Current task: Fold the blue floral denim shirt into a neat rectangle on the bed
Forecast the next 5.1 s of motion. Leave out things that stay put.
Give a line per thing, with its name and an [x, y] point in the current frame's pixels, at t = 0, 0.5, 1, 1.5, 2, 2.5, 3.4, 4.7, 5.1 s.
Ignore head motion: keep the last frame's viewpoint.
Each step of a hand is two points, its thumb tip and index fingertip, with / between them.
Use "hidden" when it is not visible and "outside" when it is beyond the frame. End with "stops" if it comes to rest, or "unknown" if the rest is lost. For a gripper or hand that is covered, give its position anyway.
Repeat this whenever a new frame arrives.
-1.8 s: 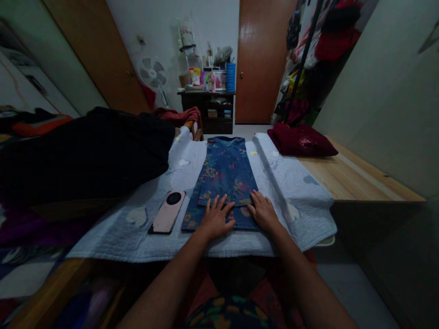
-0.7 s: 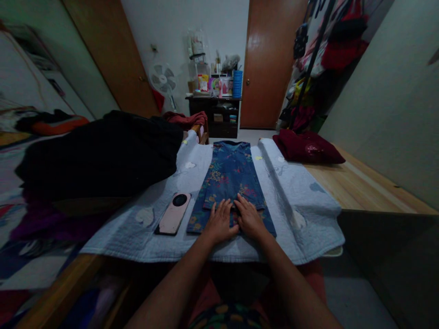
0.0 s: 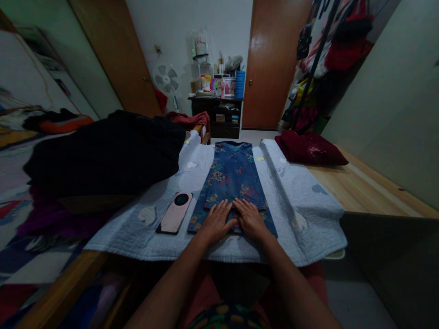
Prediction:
left hand: [235, 221]/[232, 205] [218, 219]/[215, 203] [218, 219]/[214, 202] [216, 221]/[209, 204] [211, 210]/[207, 200] [220, 203]/[216, 193] [231, 194]/[231, 192] [236, 199]/[232, 187] [236, 199]/[232, 187]
right hand: [239, 215]/[233, 203] [230, 222]/[232, 203] unknown

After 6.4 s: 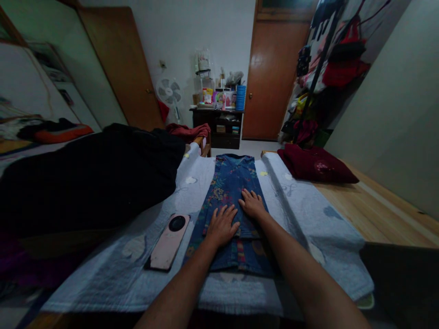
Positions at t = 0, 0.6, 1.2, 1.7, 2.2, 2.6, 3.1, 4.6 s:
left hand: [238, 224]/[238, 211] [238, 224]/[238, 210] [238, 223]/[235, 209] [237, 223]/[232, 208] [234, 219]/[229, 208] [224, 211]/[223, 202] [221, 196]/[220, 190] [223, 180]/[217, 175]
right hand: [239, 201]/[242, 191] [240, 201]/[242, 192] [239, 216]/[241, 204] [237, 205]/[232, 197] [230, 201]/[228, 195] stops

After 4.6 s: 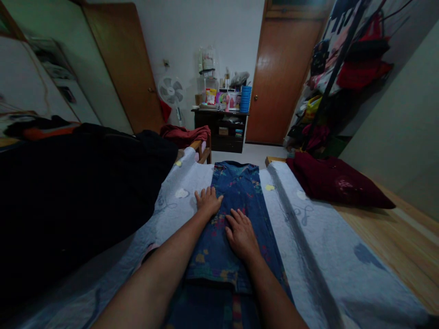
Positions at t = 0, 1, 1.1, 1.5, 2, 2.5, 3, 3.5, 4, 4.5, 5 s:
left hand: [221, 195]/[214, 188] [221, 195]/[219, 185] [226, 198]/[225, 189] [231, 202]/[226, 193] [229, 202]/[227, 193] stops
right hand: [228, 228]/[225, 216] [229, 228]/[229, 212] [231, 226]/[233, 212] [233, 226]/[233, 214] [234, 193]/[230, 185] [233, 195]/[231, 189] [234, 195]/[238, 187] [237, 194]/[239, 188] [232, 197]/[231, 190] stops

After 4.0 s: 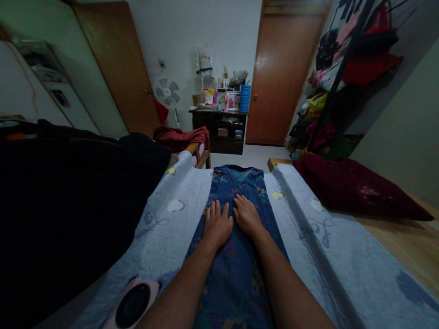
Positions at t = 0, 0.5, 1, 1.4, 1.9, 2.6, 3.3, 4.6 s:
left hand: [230, 217]/[227, 203] [230, 217]/[227, 204] [230, 217]/[227, 204] [230, 217]/[227, 203] [230, 217]/[227, 203] [229, 214]/[228, 203] [226, 191]/[222, 189] [237, 191]/[233, 184]

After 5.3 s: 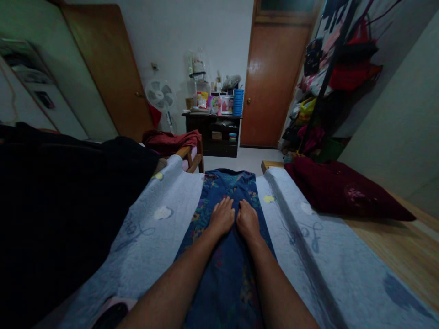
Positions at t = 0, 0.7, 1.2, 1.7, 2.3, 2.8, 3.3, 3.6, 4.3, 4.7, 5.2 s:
left hand: [233, 210]/[233, 201] [235, 212]/[234, 202] [235, 212]/[234, 201] [234, 210]/[232, 202] [234, 282]/[232, 249] outside/[219, 291] outside/[218, 295] outside/[218, 296] outside/[218, 299] outside outside
right hand: [240, 210]/[239, 202] [241, 195]/[247, 190] [244, 193]/[249, 187] [250, 221]/[252, 210] [260, 265]/[259, 243] [267, 307]/[266, 272] outside/[224, 303] outside/[225, 306] outside outside outside

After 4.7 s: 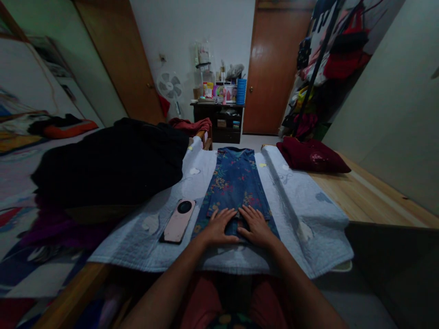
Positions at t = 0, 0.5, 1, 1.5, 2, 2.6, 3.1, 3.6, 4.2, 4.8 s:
left hand: [239, 242]/[238, 213] [234, 245]/[239, 214] [236, 246]/[239, 216] [236, 236]/[240, 217] [227, 229]/[238, 215] [227, 232]/[237, 217] [233, 232]/[236, 219] [227, 228]/[235, 220] stops
right hand: [239, 229]/[238, 210] [239, 249]/[239, 215] [247, 244]/[239, 217] [248, 229]/[241, 213] [247, 227]/[239, 218] [245, 224]/[236, 213] [241, 224]/[236, 217] [247, 223]/[242, 223] [239, 228]/[231, 213] [236, 223]/[229, 215]

